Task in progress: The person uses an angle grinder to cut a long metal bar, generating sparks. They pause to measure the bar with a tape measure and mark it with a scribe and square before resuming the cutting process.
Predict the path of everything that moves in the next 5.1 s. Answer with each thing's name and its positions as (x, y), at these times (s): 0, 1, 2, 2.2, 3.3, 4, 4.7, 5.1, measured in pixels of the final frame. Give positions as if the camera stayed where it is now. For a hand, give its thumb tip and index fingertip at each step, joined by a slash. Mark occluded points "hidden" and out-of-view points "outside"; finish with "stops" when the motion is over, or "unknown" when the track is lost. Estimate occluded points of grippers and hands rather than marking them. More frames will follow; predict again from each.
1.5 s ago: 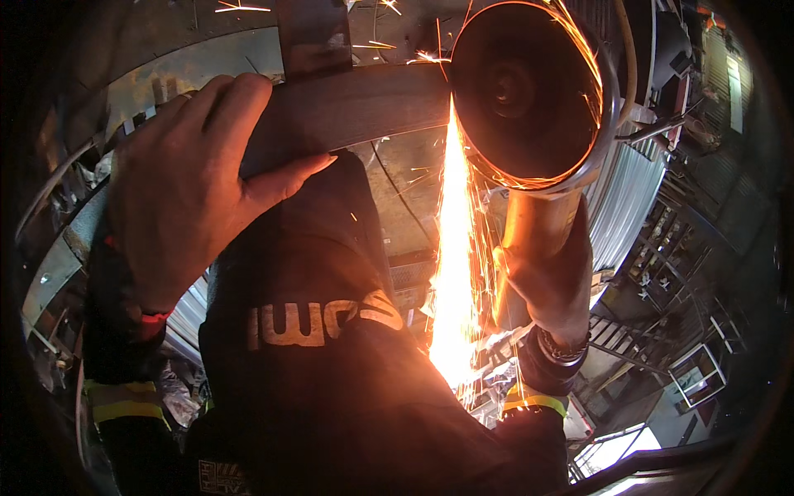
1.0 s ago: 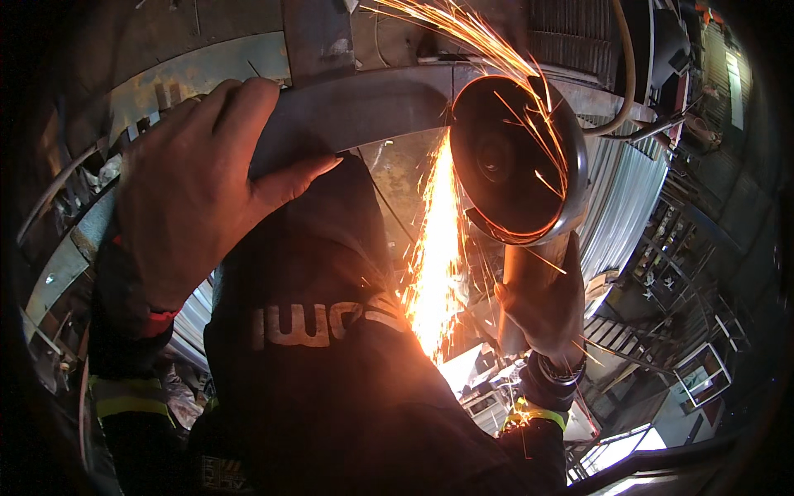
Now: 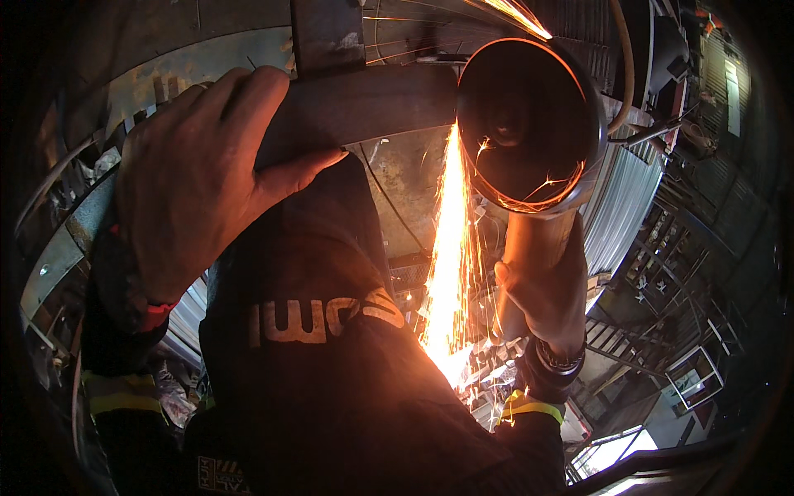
orange angle grinder: (536, 192) (540, 177) (538, 174) (540, 176) (538, 175) (539, 186) (540, 171) (540, 177)
right hand: (508, 266)/(552, 191) (510, 258)/(556, 178) (509, 255)/(554, 175) (512, 255)/(553, 178) (507, 255)/(550, 177) (508, 263)/(548, 189) stops

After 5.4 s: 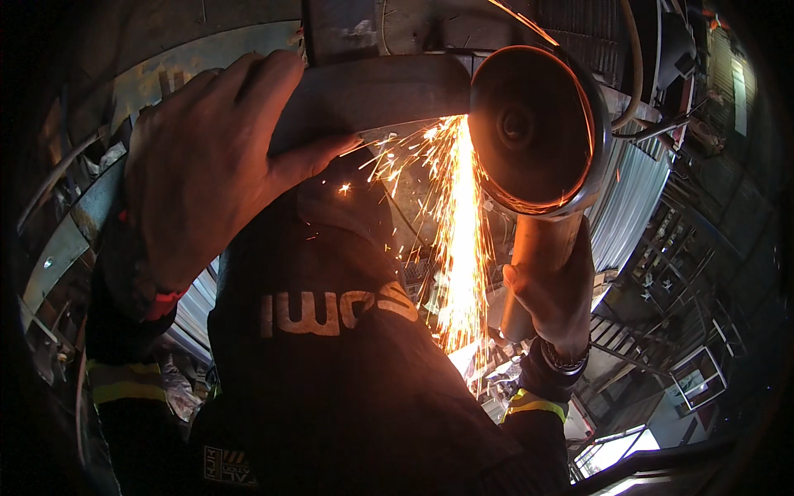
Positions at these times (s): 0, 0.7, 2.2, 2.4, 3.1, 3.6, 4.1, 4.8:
orange angle grinder: (543, 198) (547, 191) (602, 255) (585, 262) (652, 255) (680, 150) (676, 88) (661, 84)
left hand: (323, 146)/(286, 75) (324, 148)/(290, 71) (283, 113)/(235, 11) (271, 146)/(233, 44) (501, 290)/(567, 309) (552, 211)/(589, 180) (410, 203)/(409, 184) (486, 186)/(496, 168)
right hand: (514, 269)/(555, 194) (515, 264)/(558, 187) (536, 270)/(561, 230) (522, 273)/(548, 238) (612, 283)/(614, 224) (666, 159)/(645, 132) (655, 94)/(642, 80) (623, 106)/(652, 98)

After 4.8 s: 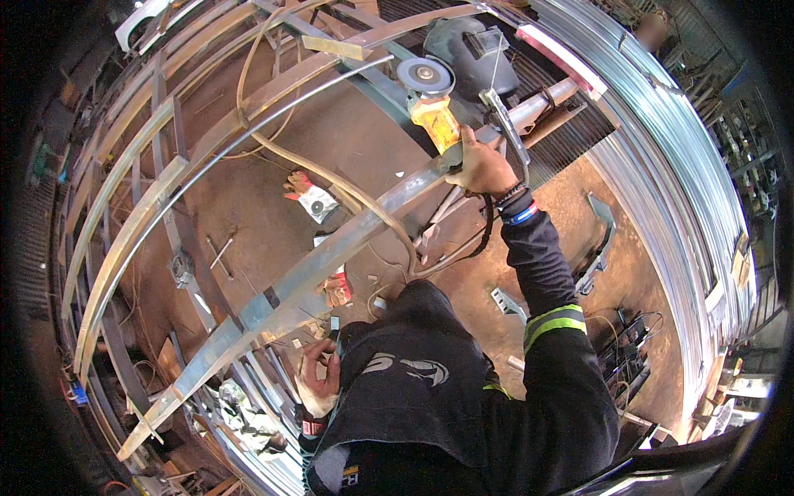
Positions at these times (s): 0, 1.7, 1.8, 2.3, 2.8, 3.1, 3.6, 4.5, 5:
small cut-off steel plate: (254, 311) (254, 311) (254, 311) (264, 319) (231, 323) hidden hidden hidden hidden
tape measure with green blade: (181, 268) (181, 268) (181, 268) (181, 268) (181, 268) (181, 268) (181, 268) (260, 405) (191, 411)
white marking chalk: (202, 306) (202, 306) (202, 306) (202, 306) (202, 306) (205, 278) hidden hidden hidden
left hand: (334, 355)/(326, 342) (204, 419)/(189, 413) (204, 412)/(190, 407) (200, 384)/(194, 378) (192, 382)/(184, 375) (193, 397)/(186, 392) (183, 284)/(165, 274) (273, 420)/(227, 356) (194, 393)/(192, 401)
right hand: (450, 176)/(469, 128) (270, 311)/(244, 301) (271, 306)/(243, 297) (292, 317)/(273, 312) (236, 319)/(227, 303) (215, 285)/(217, 274) (250, 312)/(251, 303) (265, 402)/(259, 383) (242, 325)/(254, 320)

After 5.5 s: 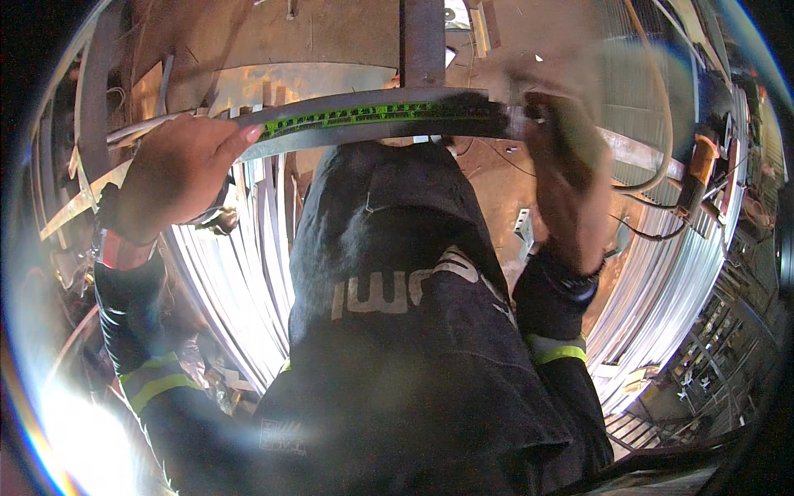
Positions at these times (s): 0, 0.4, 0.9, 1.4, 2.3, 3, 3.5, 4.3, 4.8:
tape measure with green blade: (213, 180) (220, 174) (220, 168) (217, 172) (226, 164) outside outside hidden hidden
white marking chalk: hidden hidden (430, 148) (422, 142) (619, 213) (635, 215) (668, 210) (537, 281) (427, 203)
metal try square: (82, 180) (82, 180) (82, 180) (82, 180) (82, 180) (82, 180) (82, 180) (86, 147) (412, 86)
left hand: (244, 141)/(231, 143) (249, 134)/(235, 147) (254, 132)/(239, 151) (243, 139)/(229, 156) (287, 122)/(252, 113) outside (90, 170)/(79, 158) (59, 153)/(57, 138) (359, 78)/(354, 43)
right hand: (532, 127)/(534, 105) (560, 186)/(556, 162) (428, 186)/(434, 141) (422, 175)/(425, 133) (611, 234)/(604, 207) (633, 239)/(631, 209) (655, 217)/(650, 184) (492, 289)/(499, 259) (390, 192)/(383, 187)

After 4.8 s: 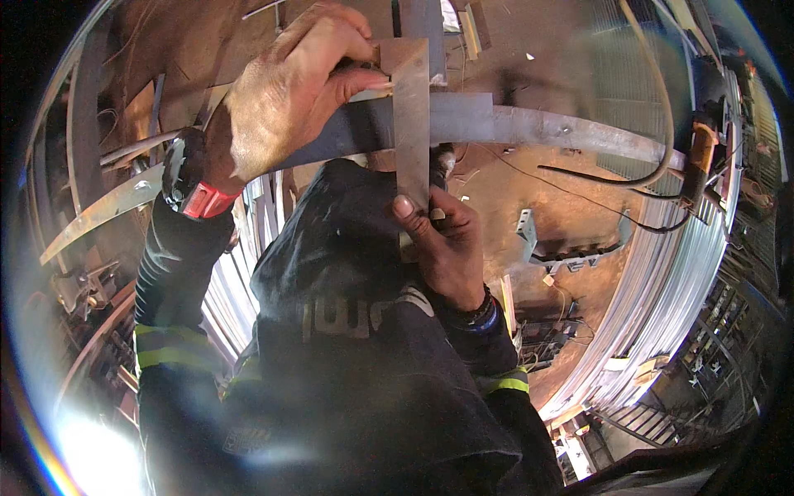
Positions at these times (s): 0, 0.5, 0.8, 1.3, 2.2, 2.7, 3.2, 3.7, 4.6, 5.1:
white marking chalk: (434, 215) (419, 234) (416, 235) (419, 235) (502, 213) (452, 120) (420, 109) (481, 196) outside (427, 11)
metal try square: (411, 93) (400, 118) (400, 117) (403, 117) (399, 119) (404, 120) (405, 118) (397, 126) (95, 178) (88, 189)
left hand: (354, 87)/(347, 51) (333, 172)/(360, 100) (323, 169)/(364, 95) (326, 170)/(366, 96) (324, 166)/(365, 96) (325, 170)/(366, 100) (337, 163)/(371, 98) (354, 151)/(360, 71) (82, 184)/(72, 170) (79, 176)/(75, 164)
right hand: (395, 206)/(386, 201) (406, 220)/(386, 230) (404, 221)/(385, 230) (406, 220)/(389, 230) (474, 221)/(487, 195) (460, 153)/(468, 134) (421, 132)/(429, 129) (498, 232)/(504, 222) (522, 49)/(549, 46) (637, 193)/(643, 172)

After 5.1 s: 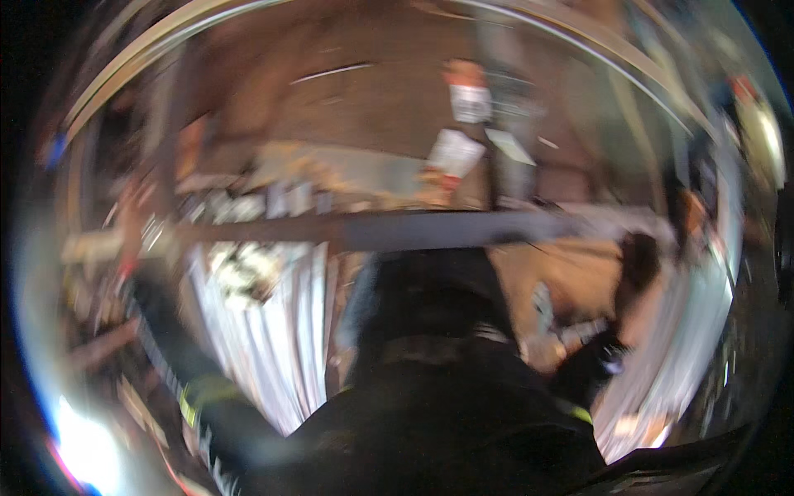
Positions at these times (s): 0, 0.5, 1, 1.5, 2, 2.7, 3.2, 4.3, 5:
orange angle grinder: (691, 211) (670, 194) (681, 193) (662, 273) (620, 356) (627, 305) (622, 328) (572, 320) (571, 318)
right hand: (625, 253)/(629, 237) (672, 239)/(688, 249) (666, 222)/(665, 221) (639, 297)/(653, 284) (574, 365)/(604, 342) (599, 335)/(619, 311) (596, 343)/(609, 323) (552, 341)/(572, 299) (556, 336)/(564, 313)

